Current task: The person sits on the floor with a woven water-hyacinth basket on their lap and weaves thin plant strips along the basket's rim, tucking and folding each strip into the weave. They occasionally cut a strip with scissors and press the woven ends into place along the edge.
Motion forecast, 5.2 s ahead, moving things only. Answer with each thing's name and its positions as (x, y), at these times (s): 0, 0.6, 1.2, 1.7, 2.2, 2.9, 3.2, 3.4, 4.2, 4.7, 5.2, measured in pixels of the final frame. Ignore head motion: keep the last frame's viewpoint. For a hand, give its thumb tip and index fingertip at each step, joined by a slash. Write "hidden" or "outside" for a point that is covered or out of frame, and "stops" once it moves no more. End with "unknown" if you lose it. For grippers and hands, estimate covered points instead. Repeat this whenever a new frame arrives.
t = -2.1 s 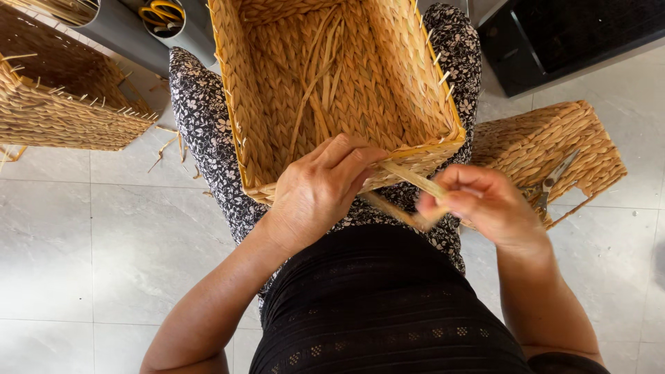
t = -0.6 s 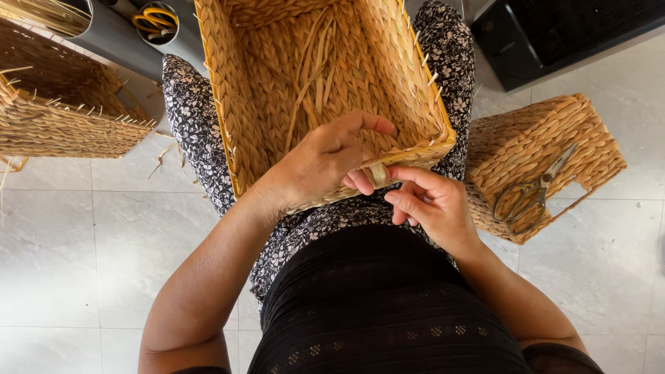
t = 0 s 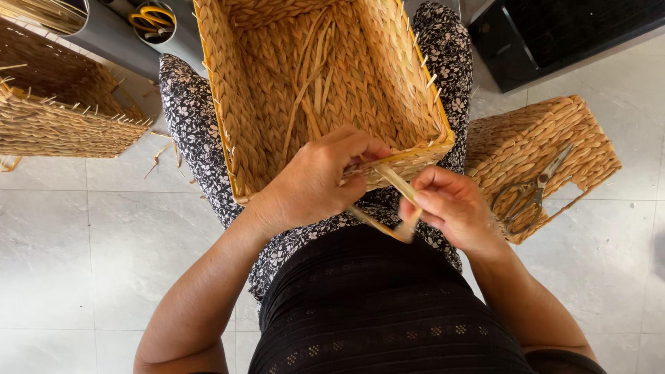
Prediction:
flat dried water-hyacinth strip: (412, 199) (445, 70) (425, 67) (425, 90) (401, 101) (395, 117) (403, 213) (424, 263) (474, 252) (397, 49) (412, 91)
left hand: (361, 179)/(379, 156) (395, 148)/(386, 145) (400, 146)/(391, 136) (397, 171)/(390, 154) (390, 171)/(380, 146) (387, 156)/(390, 144) (385, 149)/(374, 124) (385, 150)/(372, 126) (382, 166)/(387, 152) (394, 154)/(376, 155) (394, 160)/(384, 149)
right hand: (419, 194)/(416, 198) (451, 91)/(481, 44) (426, 50)/(414, 53) (419, 63)/(409, 75) (389, 83)/(383, 89) (402, 170)/(405, 158) (420, 267)/(421, 272) (439, 218)/(425, 214) (430, 223)/(428, 215) (403, 24)/(378, 13) (409, 60)/(397, 66)

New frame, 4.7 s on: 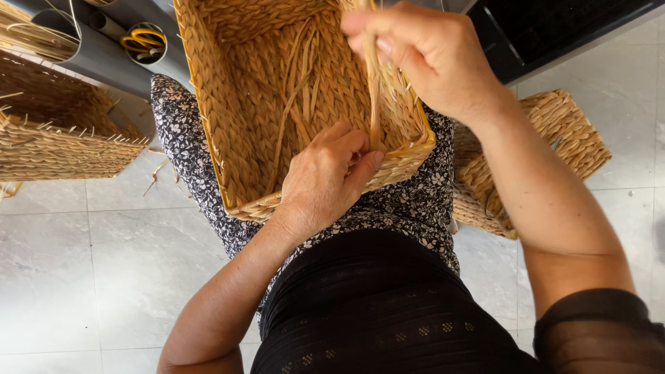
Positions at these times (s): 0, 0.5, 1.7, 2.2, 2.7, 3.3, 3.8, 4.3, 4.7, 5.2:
flat dried water-hyacinth strip: (371, 57) (390, 96) (385, 114) (404, 221) (413, 215) (485, 232) (382, 57) (394, 93) (387, 97) (382, 128)
left hand: (378, 157)/(362, 160) (379, 163)/(368, 153) (380, 151)/(370, 150) (381, 150)/(363, 148) (377, 150)/(358, 150) (382, 172)/(378, 155) (378, 149)/(370, 149) (392, 157)/(375, 151) (387, 163)/(367, 152) (376, 159)/(371, 152)
right hand: (376, 33)/(350, 24) (386, 66)/(374, 72) (392, 181)/(395, 162) (403, 195)/(393, 185) (400, 200)/(397, 196) (452, 221)/(435, 218) (388, 36)/(380, 32) (395, 66)/(383, 67) (387, 75)/(377, 80) (392, 115)/(378, 82)

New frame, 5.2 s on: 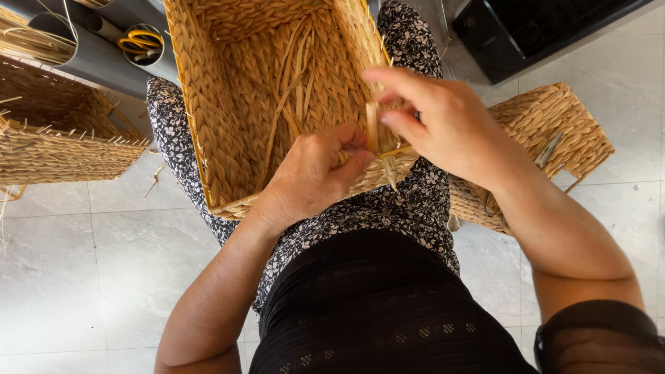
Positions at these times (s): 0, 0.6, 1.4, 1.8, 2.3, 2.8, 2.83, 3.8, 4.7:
flat dried water-hyacinth strip: (374, 127) (438, 209) (459, 233) (430, 246) (371, 58) (387, 96) (387, 97) (388, 128) (479, 168)
left hand: (369, 158)/(364, 151) (375, 143)/(365, 147) (374, 162)/(375, 151) (368, 168)/(382, 142) (381, 148)/(368, 148) (383, 156)/(367, 148) (384, 155)/(368, 147) (382, 143)/(370, 141) (391, 156)/(390, 144)
right hand: (385, 113)/(369, 80) (477, 199)/(468, 203) (435, 226)/(432, 223) (399, 220)/(395, 211) (380, 49)/(360, 36) (391, 66)/(378, 65) (390, 66)/(378, 66) (398, 162)/(404, 152) (458, 166)/(448, 164)

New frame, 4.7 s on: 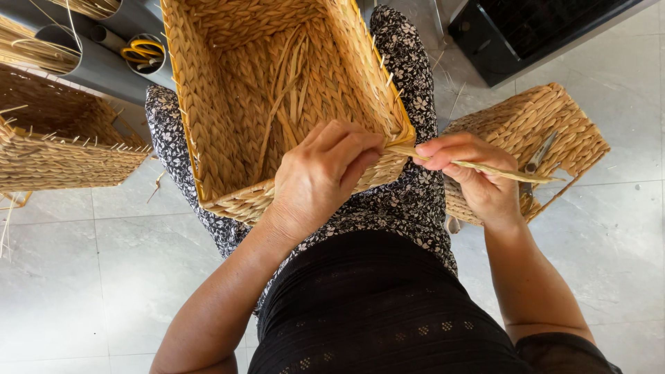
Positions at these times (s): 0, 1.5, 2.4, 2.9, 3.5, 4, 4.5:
flat dried water-hyacinth strip: (468, 165) (394, 101) (386, 108) (392, 110) (387, 123) (388, 122) (420, 198)
left hand: (378, 154)/(377, 142) (394, 154)/(375, 141) (383, 150)/(374, 140) (394, 151)/(377, 140) (385, 160)/(375, 142) (378, 139)/(369, 140) (383, 136)/(371, 141)
right hand: (447, 164)/(437, 162) (395, 76)/(387, 74) (388, 93)/(376, 86) (392, 91)/(380, 86) (393, 112)/(378, 109) (402, 156)/(403, 151) (410, 164)/(394, 170)

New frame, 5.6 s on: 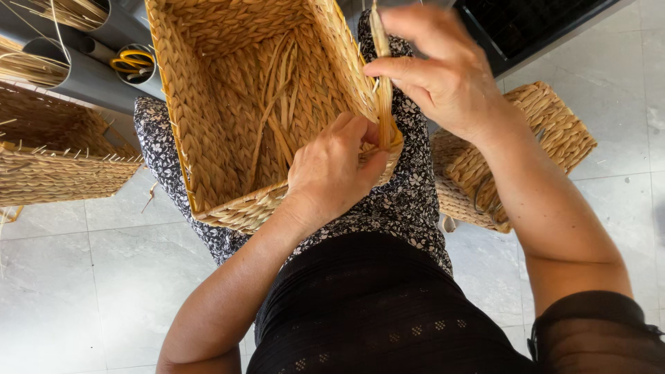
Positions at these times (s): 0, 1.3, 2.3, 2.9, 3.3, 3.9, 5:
flat dried water-hyacinth strip: (383, 73) (374, 130) (413, 192) (447, 111) (420, 95) (390, 123) (420, 159)
left hand: (382, 156)/(368, 142) (375, 158)/(363, 146) (383, 145)/(368, 146) (380, 159)/(380, 145) (389, 153)/(378, 148) (383, 154)/(369, 140) (391, 141)/(367, 140)
right hand: (379, 66)/(364, 66) (380, 122)/(360, 116) (405, 181)/(398, 176) (460, 99)/(457, 82) (430, 77)/(423, 73) (381, 109)/(369, 108) (417, 166)/(428, 159)

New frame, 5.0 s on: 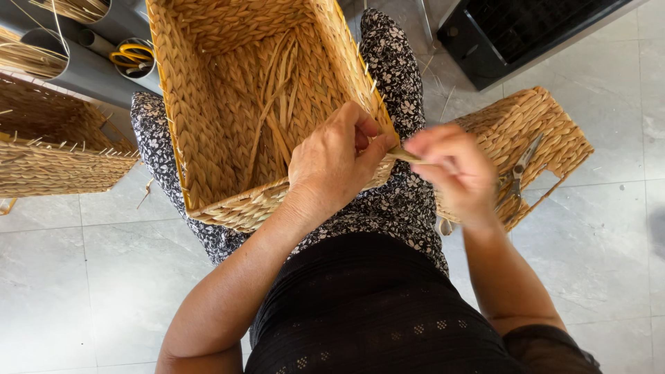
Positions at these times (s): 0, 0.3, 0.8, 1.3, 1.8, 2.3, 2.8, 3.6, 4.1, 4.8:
rectangular woven basket with yellow rim: (271, 106) (272, 108) (273, 105) (272, 105) (268, 107) (250, 102) (76, 163) (252, 80) (197, 92) (193, 84)
flat dried water-hyacinth strip: (418, 159) (430, 163) (438, 151) (434, 105) (400, 97) (383, 90) (149, 124) (114, 100) (151, 134) (131, 143)
left hand: (389, 140)/(365, 139) (389, 141)/(372, 140) (388, 157)/(375, 149) (361, 167)/(348, 150) (376, 147)/(367, 151) (393, 135)/(378, 134) (200, 192)/(184, 212) (105, 120)/(106, 115) (132, 163)/(135, 160) (154, 162)/(138, 155)
right hand: (414, 165)/(426, 159) (418, 174)/(423, 155) (473, 135)/(455, 175) (461, 79)/(436, 99) (400, 71)/(379, 80) (397, 68)/(375, 83) outside (411, 56)/(407, 49) (292, 80)/(288, 80) (128, 118)/(118, 117)

